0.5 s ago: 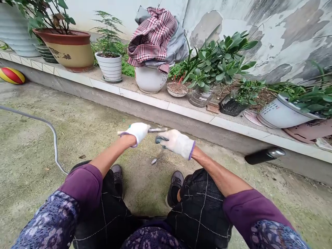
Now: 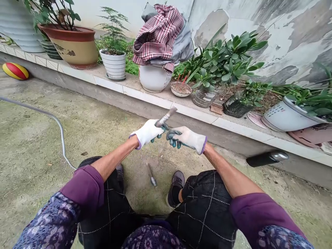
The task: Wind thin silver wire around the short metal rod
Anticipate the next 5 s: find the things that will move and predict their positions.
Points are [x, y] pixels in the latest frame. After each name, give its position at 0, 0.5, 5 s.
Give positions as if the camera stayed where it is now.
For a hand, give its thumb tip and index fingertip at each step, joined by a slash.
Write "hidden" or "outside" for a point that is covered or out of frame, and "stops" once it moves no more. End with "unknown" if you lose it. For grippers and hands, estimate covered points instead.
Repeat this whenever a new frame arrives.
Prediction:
short metal rod wrapped with silver wire: [158, 124] hidden [136, 122]
small stick spool of thin silver wire: [151, 174] [176, 154] [192, 160]
right hand: [170, 140]/[167, 141] [180, 137]/[178, 140] unknown

